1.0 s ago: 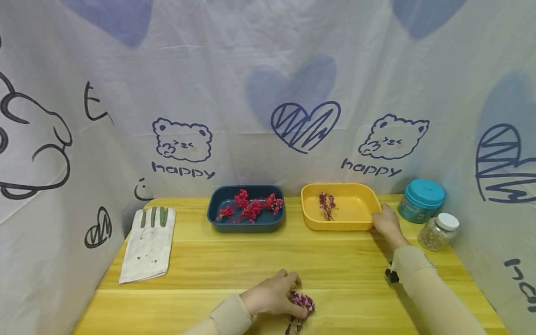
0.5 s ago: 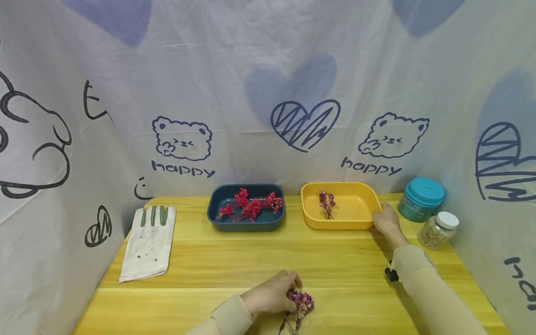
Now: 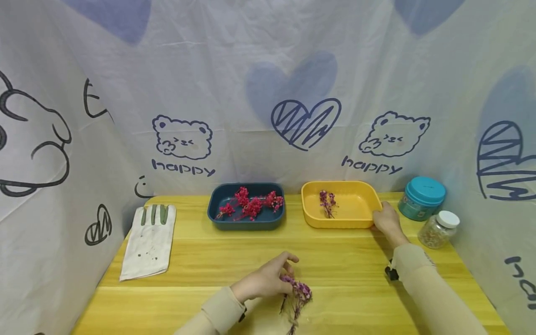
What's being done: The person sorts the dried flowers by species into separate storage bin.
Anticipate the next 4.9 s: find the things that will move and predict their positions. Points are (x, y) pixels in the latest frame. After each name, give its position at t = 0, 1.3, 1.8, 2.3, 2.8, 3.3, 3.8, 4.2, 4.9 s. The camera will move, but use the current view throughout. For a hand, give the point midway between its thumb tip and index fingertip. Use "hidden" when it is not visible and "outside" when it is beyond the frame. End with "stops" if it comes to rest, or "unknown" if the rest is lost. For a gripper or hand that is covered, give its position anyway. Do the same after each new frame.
purple dried flower sprig: (286, 283) (299, 199) (305, 193) (307, 194) (318, 209) stops
left hand: (293, 270) (300, 196) (305, 191) (308, 193) (307, 193) (307, 192) (313, 210) (310, 238) (302, 291)

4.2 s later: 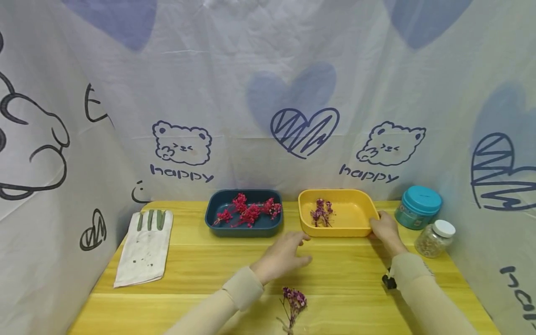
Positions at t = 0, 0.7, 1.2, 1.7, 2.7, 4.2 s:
purple dried flower sprig: (294, 301) (299, 301) (300, 302) (303, 288) (311, 249) (335, 198)
left hand: (308, 245) (300, 299) (294, 303) (302, 284) (314, 244) (336, 193)

